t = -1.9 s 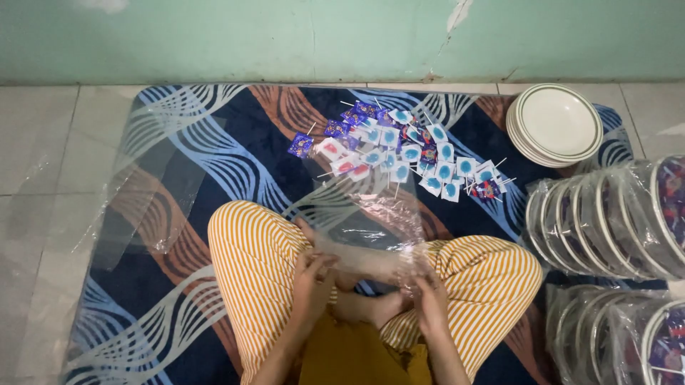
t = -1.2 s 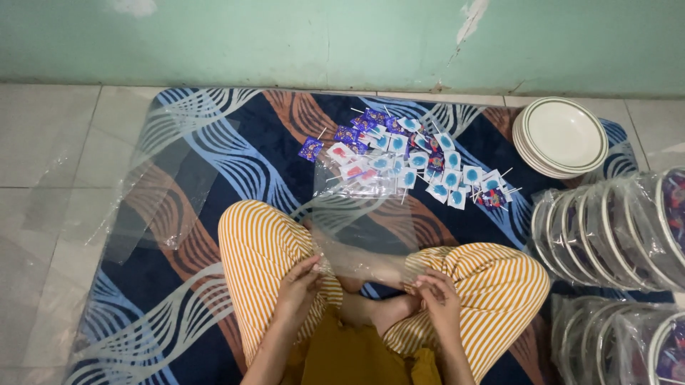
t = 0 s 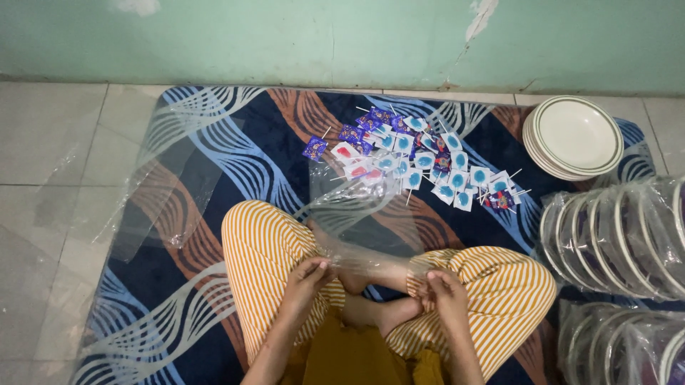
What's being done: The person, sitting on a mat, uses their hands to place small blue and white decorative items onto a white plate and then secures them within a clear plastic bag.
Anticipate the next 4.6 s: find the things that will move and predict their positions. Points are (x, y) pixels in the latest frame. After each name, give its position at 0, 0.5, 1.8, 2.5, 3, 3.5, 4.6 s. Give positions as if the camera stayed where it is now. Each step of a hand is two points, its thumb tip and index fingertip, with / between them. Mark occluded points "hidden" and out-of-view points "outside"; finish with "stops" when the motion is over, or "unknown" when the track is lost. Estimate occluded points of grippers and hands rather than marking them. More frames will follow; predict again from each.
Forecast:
clear plastic bag: (366, 227) (379, 237) (380, 238) (381, 240) stops
left hand: (324, 262)/(331, 262) (323, 261)/(327, 265) (328, 262)/(325, 255) (341, 278)/(342, 276) (325, 254)/(331, 263) (343, 272)/(334, 264) (339, 280)/(333, 271)
right hand: (431, 274)/(428, 274) (442, 266)/(439, 269) (440, 274)/(441, 259) (449, 267)/(443, 267) (445, 272)/(441, 271) (433, 277)/(438, 274) (441, 278)/(441, 268)

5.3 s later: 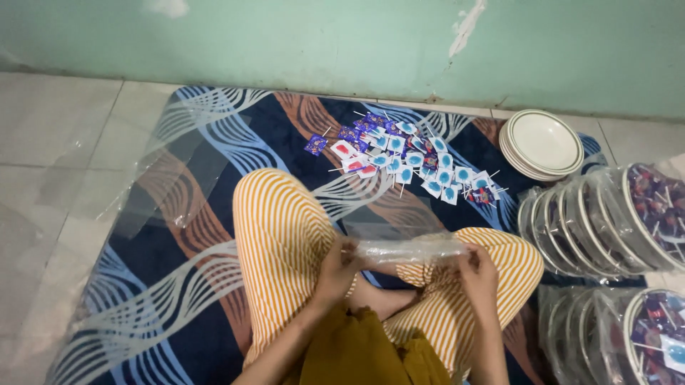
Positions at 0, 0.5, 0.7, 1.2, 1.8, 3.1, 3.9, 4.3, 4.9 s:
clear plastic bag: (405, 237) (427, 236) (421, 228) (410, 192) (405, 186) (395, 193) (401, 195) (409, 210) (399, 210)
left hand: (360, 258)/(354, 243) (385, 260)/(376, 249) (373, 255)/(366, 243) (370, 214)/(361, 207) (357, 187)/(358, 201) (351, 208)/(353, 199) (359, 203)/(360, 209) (369, 208)/(365, 212) (355, 200)/(349, 208)
right hand: (458, 256)/(464, 244) (483, 245)/(486, 232) (478, 238)/(480, 230) (457, 218)/(460, 209) (452, 202)/(457, 206) (447, 224)/(447, 216) (451, 218)/(450, 219) (465, 224)/(464, 224) (453, 218)/(456, 219)

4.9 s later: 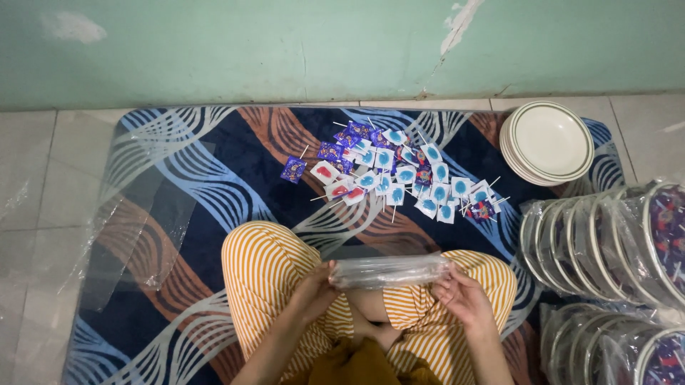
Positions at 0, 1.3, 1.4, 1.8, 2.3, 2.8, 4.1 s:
clear plastic bag: (387, 267) (382, 253) (381, 254) (394, 245) (384, 224) (387, 226) (383, 255)
white plate with green rim: (550, 141) (550, 141) (550, 141) (550, 141) (550, 141) (553, 143) (382, 310)
left hand: (336, 263)/(330, 276) (345, 286)/(367, 275) (353, 289)/(371, 276) (342, 252)/(368, 230) (341, 233)/(357, 216) (344, 231)/(361, 216) (343, 274)/(342, 246)
right hand: (448, 268)/(451, 269) (418, 262)/(415, 252) (417, 262)/(414, 248) (427, 263)/(415, 231) (527, 165)/(528, 163) (548, 166)/(566, 175) (416, 306)/(423, 271)

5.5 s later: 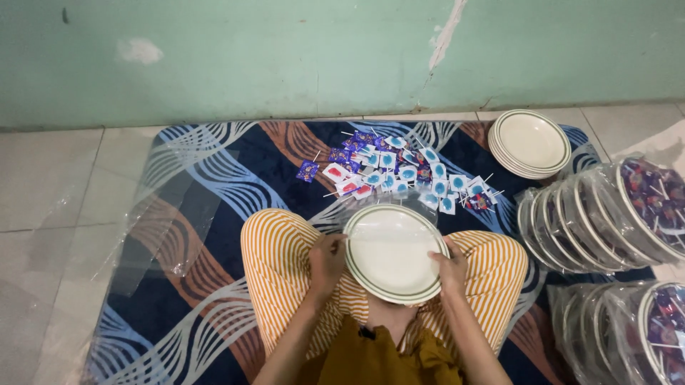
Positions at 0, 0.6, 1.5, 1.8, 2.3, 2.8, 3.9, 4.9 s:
clear plastic bag: (390, 216) (388, 204) (387, 204) (386, 203) (385, 218) (385, 226) (388, 235) (378, 202)
white plate with green rim: (395, 253) (389, 244) (388, 237) (386, 229) (385, 235) (384, 228) (387, 228) (377, 191)
left hand: (338, 239)/(344, 236) (335, 231)/(336, 212) (330, 219)/(342, 212) (332, 214)/(341, 219) (333, 221)/(346, 220) (347, 211)/(344, 216) (352, 224)/(348, 219) (344, 209)/(346, 203)
right hand: (429, 253)/(444, 238) (439, 245)/(448, 222) (444, 221)/(436, 216) (437, 222)/(437, 221) (432, 222)/(432, 221) (432, 226)/(429, 221) (431, 235)/(429, 235) (408, 206)/(410, 204)

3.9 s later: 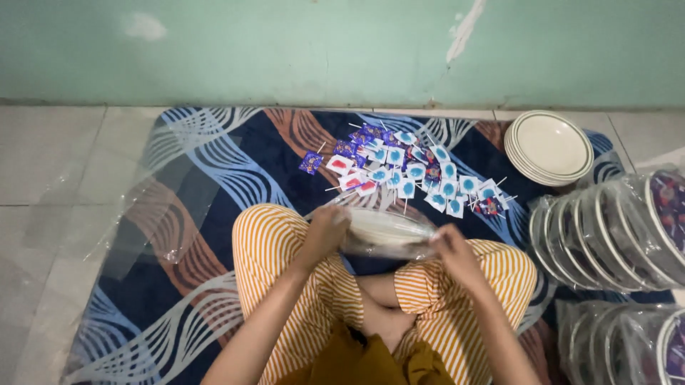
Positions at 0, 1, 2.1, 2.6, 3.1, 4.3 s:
clear plastic bag: (389, 235) (381, 200) (377, 206) stops
white plate with green rim: (387, 228) (380, 191) (377, 197) stops
left hand: (351, 221)/(347, 216) (345, 205)/(347, 199) (357, 200)/(358, 200) (368, 204)/(378, 204) (375, 208)/(381, 200) (455, 213)/(457, 211)
right hand: (432, 239)/(431, 239) (411, 206)/(414, 204) (409, 212)/(410, 209) (407, 220)/(411, 201) (481, 193)/(483, 184) (503, 194)/(511, 182)

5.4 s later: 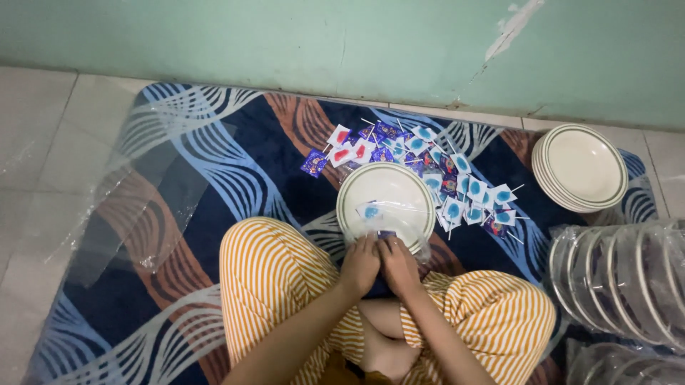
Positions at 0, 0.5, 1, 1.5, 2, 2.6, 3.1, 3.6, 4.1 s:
lollipop in purple wrapper: (386, 236) (401, 198) stops
blue lollipop in white wrapper: hidden hidden hidden (480, 243) (387, 241) (377, 209) stops
blue lollipop in purple and white wrapper: hidden hidden hidden (488, 229) (425, 264) (389, 241) (397, 210) stops
small bunch of purple-wrapped lollipops: hidden hidden hidden hidden hidden (483, 208) (483, 208) (482, 200) (503, 203)
left hand: (375, 253)/(376, 241) (382, 257)/(382, 242) (391, 266)/(393, 258) (400, 262)/(410, 254) (387, 253)/(394, 249) (382, 255)/(369, 242) (386, 240)/(375, 236) (398, 256)/(401, 252) (398, 256)/(403, 254)
right hand: (382, 250)/(378, 239) (407, 251)/(390, 240) (438, 233)/(443, 210) (476, 235)/(494, 216) (418, 267)/(423, 249) (385, 257)/(382, 240) (390, 254)/(390, 248) (459, 210)/(476, 189) (502, 219)/(510, 205)

